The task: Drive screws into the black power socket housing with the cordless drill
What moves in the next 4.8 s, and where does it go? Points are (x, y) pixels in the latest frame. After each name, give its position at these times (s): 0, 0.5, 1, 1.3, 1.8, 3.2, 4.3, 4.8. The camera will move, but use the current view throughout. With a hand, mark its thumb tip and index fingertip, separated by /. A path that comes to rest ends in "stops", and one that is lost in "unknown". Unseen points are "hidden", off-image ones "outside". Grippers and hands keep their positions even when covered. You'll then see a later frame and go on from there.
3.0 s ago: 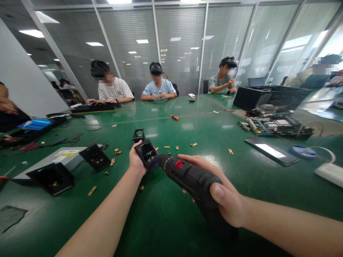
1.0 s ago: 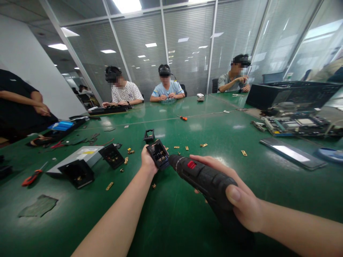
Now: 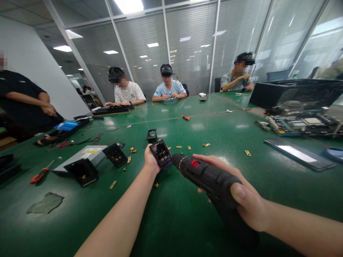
right hand: (233, 186)/(201, 160) (234, 183)/(200, 159) stops

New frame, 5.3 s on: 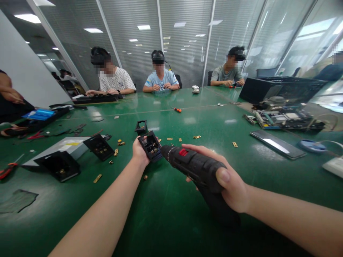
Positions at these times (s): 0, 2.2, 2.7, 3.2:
right hand: (220, 169)/(187, 148) (217, 169)/(187, 149) (217, 162)/(188, 146) (215, 165)/(185, 148)

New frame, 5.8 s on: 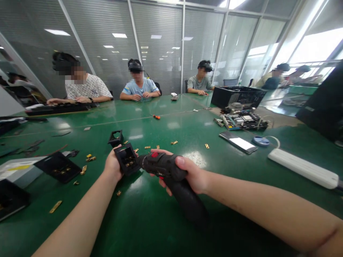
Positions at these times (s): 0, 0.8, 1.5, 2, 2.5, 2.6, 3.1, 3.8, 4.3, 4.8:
black cordless drill: (170, 175) (170, 177) (171, 178) (169, 181) (166, 186) stops
right hand: (175, 159)/(153, 152) (176, 161)/(154, 154) (177, 164)/(154, 156) (176, 172)/(154, 157) (172, 184)/(150, 159) (171, 185)/(150, 159) (171, 186)/(150, 159) (173, 183)/(151, 160) (173, 184)/(151, 160) (174, 181)/(151, 159)

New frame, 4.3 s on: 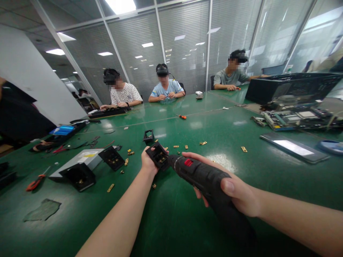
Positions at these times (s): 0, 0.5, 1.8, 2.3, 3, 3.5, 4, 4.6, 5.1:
black cordless drill: (209, 186) (209, 185) (210, 185) (208, 190) (209, 182) (210, 173) (211, 171) (210, 180) (208, 180)
right hand: (221, 184)/(187, 157) (221, 181)/(188, 156) (222, 193)/(186, 157) (234, 222)/(183, 156) (230, 197)/(187, 153) (221, 161)/(189, 155) (225, 151)/(190, 159) (220, 167)/(191, 155) (216, 170)/(190, 155)

